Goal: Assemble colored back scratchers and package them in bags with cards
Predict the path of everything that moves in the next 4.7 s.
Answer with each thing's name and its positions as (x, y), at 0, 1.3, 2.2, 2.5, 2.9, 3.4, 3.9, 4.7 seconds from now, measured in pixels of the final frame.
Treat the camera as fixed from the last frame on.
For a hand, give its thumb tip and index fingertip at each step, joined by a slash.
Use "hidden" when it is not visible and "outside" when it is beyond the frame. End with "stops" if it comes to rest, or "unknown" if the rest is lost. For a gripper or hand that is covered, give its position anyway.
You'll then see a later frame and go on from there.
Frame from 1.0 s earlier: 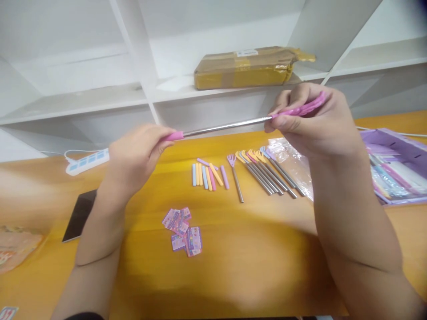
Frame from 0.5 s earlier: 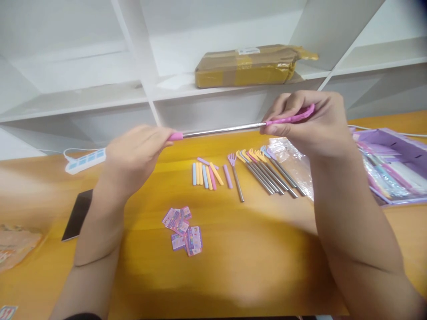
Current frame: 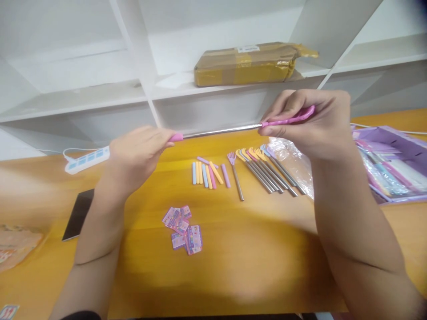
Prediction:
pink telescopic back scratcher: (224, 131) (201, 140) (196, 144) (195, 147) (193, 150) (194, 154) (194, 159) (198, 154)
left hand: (168, 140)/(178, 141) (154, 143)/(154, 155) (159, 146)/(159, 159) (157, 147)/(158, 160) (156, 149)/(160, 161) (156, 154)/(162, 162) (162, 158)/(161, 169) (168, 152)/(165, 164)
right hand: (253, 143)/(281, 131) (235, 139)/(240, 143) (228, 139)/(235, 147) (221, 144)/(230, 152) (219, 149)/(229, 157) (214, 152)/(222, 158) (215, 169)/(221, 164) (227, 157)/(227, 160)

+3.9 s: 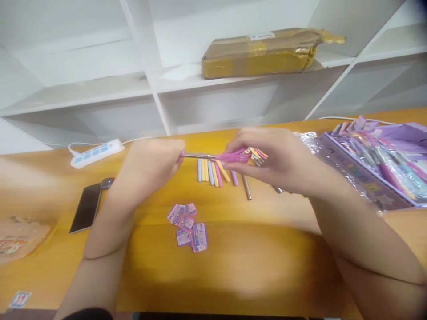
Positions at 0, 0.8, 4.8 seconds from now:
pink telescopic back scratcher: (202, 156) (205, 150) (241, 93)
left hand: (167, 154)/(166, 165) (173, 147)/(170, 160) (138, 126)/(137, 138)
right hand: (225, 167)/(231, 161) (238, 154)/(237, 157) unknown

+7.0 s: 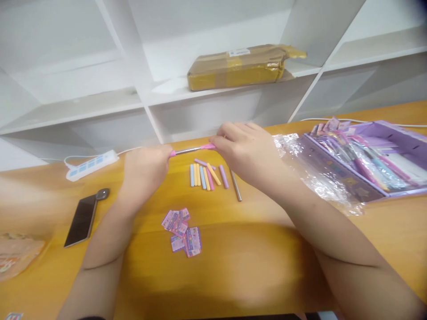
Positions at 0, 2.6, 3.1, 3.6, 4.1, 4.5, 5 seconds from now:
pink telescopic back scratcher: (191, 150) (240, 93) (241, 93) (206, 115) (202, 140) (195, 158) (195, 159)
left hand: (160, 154)/(159, 165) (84, 139)/(65, 147) (83, 142)/(63, 148) (117, 142)/(106, 150) (151, 151)/(149, 166) (164, 162)/(164, 173) (162, 162)/(163, 173)

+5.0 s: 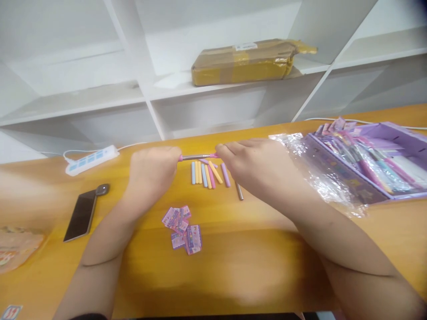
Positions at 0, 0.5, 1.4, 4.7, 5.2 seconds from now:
pink telescopic back scratcher: (197, 156) (198, 155) (196, 153) (246, 88) (263, 76)
left hand: (163, 159)/(165, 170) (166, 157)/(166, 169) (167, 156)/(165, 169) (99, 124)/(94, 135) (99, 125)/(89, 135)
right hand: (233, 155)/(231, 164) (224, 152)/(229, 159) (230, 145)/(223, 155) unknown

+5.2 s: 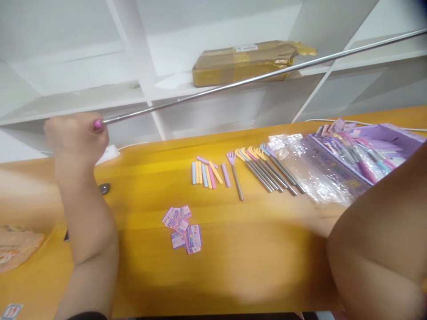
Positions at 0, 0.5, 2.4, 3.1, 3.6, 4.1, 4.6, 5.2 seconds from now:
pink telescopic back scratcher: (264, 76) (218, 107) (187, 143) (220, 147) (214, 134) (263, 95) (236, 147) (229, 139)
clear plastic bag: hidden hidden hidden (237, 140) (195, 109) (162, 87) (135, 119) (146, 122)
left hand: (100, 124)/(91, 135) (117, 139)/(114, 155) (175, 152)/(171, 156) (221, 176)/(219, 173) (223, 162)/(207, 166) (206, 146)/(195, 153) (164, 114)/(158, 130) (178, 122)/(169, 132)

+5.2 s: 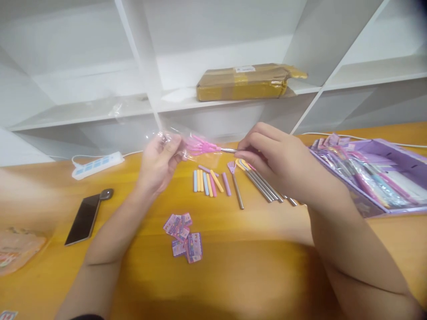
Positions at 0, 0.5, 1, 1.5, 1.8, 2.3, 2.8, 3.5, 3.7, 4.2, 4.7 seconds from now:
pink telescopic back scratcher: (230, 150) (218, 152) (194, 139) (180, 144) (177, 145) (170, 147) (169, 142) (177, 146) (178, 145) (176, 145) (173, 147)
clear plastic bag: (157, 133) (149, 129) (112, 115) (146, 142) (156, 144) (161, 146) (164, 140) (169, 140) (171, 139) (168, 138) (158, 135)
left hand: (185, 134)/(176, 142) (202, 147)/(197, 148) (173, 130)/(169, 132) (196, 145)/(189, 144) (196, 146)/(189, 144) (206, 155)/(202, 154) (201, 148)/(194, 143) (217, 167)/(211, 162) (222, 183)/(215, 170) (224, 177)/(217, 178) (223, 188)/(216, 179)
right hand: (238, 153)/(243, 158) (219, 156)/(231, 154) (237, 152)/(239, 160) (234, 150)/(221, 146) (231, 151)/(233, 146) (220, 159)/(223, 150) (232, 159)/(224, 155) (217, 165)/(219, 167) (214, 166)/(218, 168) (215, 167)/(219, 166) (209, 177)/(219, 186)

